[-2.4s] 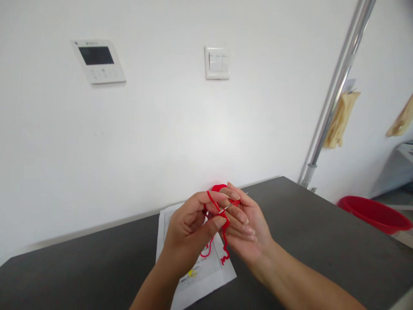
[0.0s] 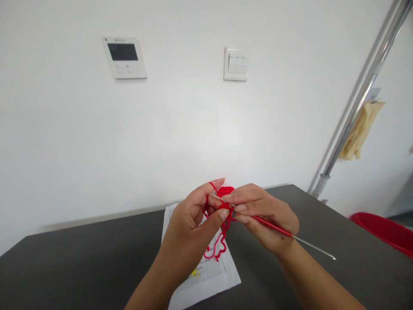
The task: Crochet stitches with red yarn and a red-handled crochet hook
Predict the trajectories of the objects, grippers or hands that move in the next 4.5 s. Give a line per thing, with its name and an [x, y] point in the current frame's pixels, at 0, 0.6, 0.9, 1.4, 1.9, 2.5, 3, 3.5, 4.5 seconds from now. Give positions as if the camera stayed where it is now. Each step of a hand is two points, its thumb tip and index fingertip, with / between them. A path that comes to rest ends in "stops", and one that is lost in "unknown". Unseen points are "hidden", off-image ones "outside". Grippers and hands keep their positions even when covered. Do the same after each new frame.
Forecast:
red-handled crochet hook: [271, 226] [271, 224] [272, 222] [272, 220] [260, 224] [259, 214] [259, 207] [259, 205] [263, 231]
small red crochet piece with yarn: [225, 209] [223, 206] [220, 205] [220, 206] [224, 209] [224, 201] [228, 207] [226, 205] [221, 206]
left hand: [228, 206]/[225, 181] [222, 204]/[222, 183] [218, 203]/[220, 182] [217, 202]/[218, 185] [226, 203]/[222, 188] [225, 198]/[218, 183] [232, 202]/[226, 187] [219, 196]/[226, 184] [226, 204]/[219, 183]
right hand: [238, 217]/[233, 217] [239, 216]/[234, 215] [242, 217]/[237, 216] [242, 217]/[238, 216] [227, 213]/[232, 215] [225, 204]/[231, 206] [230, 206]/[238, 205] [229, 203]/[237, 201] [232, 216]/[227, 219]

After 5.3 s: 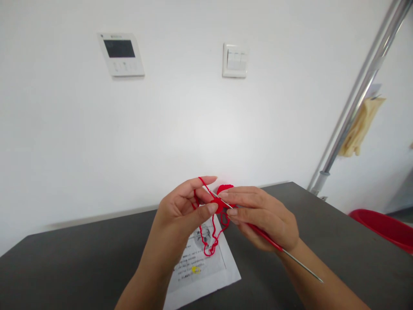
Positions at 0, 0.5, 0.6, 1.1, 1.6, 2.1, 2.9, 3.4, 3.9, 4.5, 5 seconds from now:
red-handled crochet hook: [262, 234] [269, 225] [270, 223] [278, 218] [283, 228] [280, 238] [287, 225] [294, 271] [304, 217] [290, 200] [298, 256]
small red crochet piece with yarn: [218, 205] [214, 205] [213, 203] [213, 202] [213, 198] [211, 197] [212, 197] [218, 205] [220, 213] [224, 215] [216, 208]
left hand: [221, 201]/[215, 180] [218, 200]/[212, 179] [217, 199]/[212, 178] [212, 198]/[209, 176] [209, 196]/[205, 176] [208, 194]/[205, 179] [206, 200]/[217, 189] [215, 212]/[228, 213] [219, 231]/[228, 229] [225, 229]/[229, 236] [217, 212]/[222, 225]
right hand: [232, 216]/[221, 223] [233, 216]/[228, 217] [233, 216]/[230, 217] [241, 213]/[237, 218] [241, 211]/[238, 218] [240, 214]/[230, 220] [240, 213]/[239, 219] [240, 243]/[232, 240] [264, 222]/[256, 226] [260, 209]/[254, 213] [243, 236]/[236, 237]

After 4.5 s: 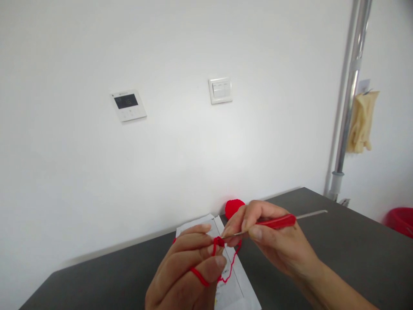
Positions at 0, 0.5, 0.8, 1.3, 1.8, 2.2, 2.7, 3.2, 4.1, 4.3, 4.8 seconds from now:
red-handled crochet hook: [272, 224] [287, 282] [266, 223] [274, 275] [267, 267] [263, 258] [245, 262] [253, 219] [256, 233] [241, 214] [262, 227]
small red crochet piece with yarn: [219, 242] [212, 235] [214, 237] [213, 227] [211, 225] [218, 226] [212, 219] [204, 214] [203, 218] [201, 219] [206, 218]
left hand: [222, 257]/[224, 265] [214, 239]/[218, 253] [217, 241]/[221, 257] [209, 230]/[203, 221] [208, 223]/[200, 203] [217, 219]/[208, 201] [208, 219]/[209, 204] [199, 214]/[202, 204] [203, 214]/[199, 207] [202, 214]/[198, 205] [207, 217]/[204, 234]
right hand: [247, 235]/[243, 239] [238, 263]/[228, 266] [239, 227]/[236, 231] [235, 253]/[224, 253] [232, 249]/[220, 245] [232, 243]/[220, 241] [219, 236]/[212, 235] [225, 215]/[221, 216] [224, 226]/[220, 226] [225, 207]/[223, 210] [228, 225]/[225, 227]

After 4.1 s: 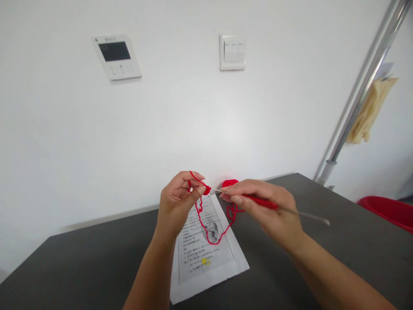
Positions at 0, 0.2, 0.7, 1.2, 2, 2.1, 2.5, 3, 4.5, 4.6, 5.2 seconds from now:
red-handled crochet hook: [263, 202] [247, 186] [270, 197] [272, 210] [289, 213] [296, 218] [251, 189] [265, 190] [270, 213] [272, 213] [266, 203]
small red crochet piece with yarn: [206, 189] [204, 189] [209, 189] [212, 193] [214, 199] [215, 200] [209, 194] [208, 194] [220, 195] [220, 194] [221, 199]
left hand: [205, 186]/[202, 179] [206, 185]/[200, 177] [210, 189]/[206, 204] [217, 190]/[211, 207] [217, 187]/[208, 216] [219, 187]/[207, 219] [216, 184]/[204, 218] [206, 195]/[204, 211] [219, 192]/[221, 210] [221, 190]/[226, 206] [225, 199]/[219, 170]
right hand: [230, 196]/[226, 196] [232, 178]/[228, 182] [234, 195]/[230, 196] [235, 201]/[223, 200] [250, 213]/[245, 213] [250, 216]/[246, 216] [242, 184]/[237, 190] [245, 185]/[240, 194] [237, 206]/[228, 201] [237, 204]/[227, 197] [233, 203]/[230, 201]

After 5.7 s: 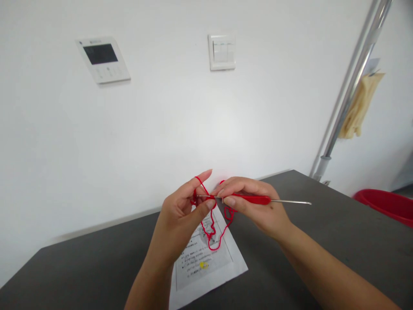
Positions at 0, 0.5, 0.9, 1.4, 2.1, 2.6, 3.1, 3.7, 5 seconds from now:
red-handled crochet hook: [253, 199] [250, 209] [231, 231] [253, 218] [263, 203] [265, 201] [270, 204] [259, 218] [257, 194]
small red crochet piece with yarn: [211, 201] [209, 192] [212, 194] [205, 211] [194, 203] [196, 204] [195, 209] [209, 200] [209, 197]
left hand: [216, 197]/[210, 170] [211, 189]/[195, 163] [215, 193]/[200, 166] [209, 211]/[218, 181] [197, 198]/[211, 179] [197, 203]/[211, 188] [199, 209]/[207, 195] [218, 204]/[212, 201] [214, 194]/[210, 172]
right hand: [221, 199]/[218, 200] [221, 200]/[214, 202] [212, 209]/[205, 206] [217, 215]/[212, 216] [231, 202]/[227, 201] [236, 206]/[229, 207] [239, 210]/[234, 209] [227, 211]/[218, 213] [230, 190]/[227, 191]

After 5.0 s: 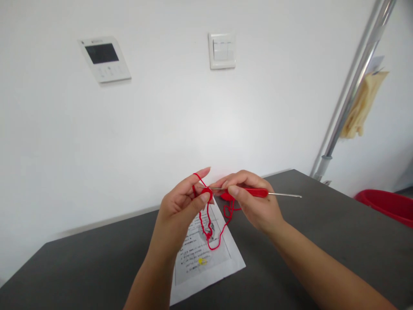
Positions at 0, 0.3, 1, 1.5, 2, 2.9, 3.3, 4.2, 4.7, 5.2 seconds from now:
red-handled crochet hook: [253, 192] [246, 187] [246, 194] [250, 212] [256, 204] [249, 216] [241, 205] [235, 196] [222, 217] [222, 221]
small red crochet piece with yarn: [207, 195] [210, 193] [206, 196] [203, 199] [209, 198] [203, 193] [198, 190] [196, 188] [194, 187] [193, 187]
left hand: [212, 192]/[208, 170] [204, 189]/[209, 181] [205, 190]/[204, 177] [208, 192]/[205, 181] [215, 192]/[211, 183] [211, 189]/[209, 181] [202, 185]/[201, 178] [197, 182]/[196, 175] stops
right hand: [227, 187]/[225, 189] [229, 181]/[227, 185] [225, 190]/[222, 189] [220, 207]/[211, 208] [224, 200]/[216, 204] [219, 202]/[211, 201] [214, 200]/[207, 200] [211, 190]/[210, 193] [217, 217]/[217, 213] [203, 261]/[204, 255]

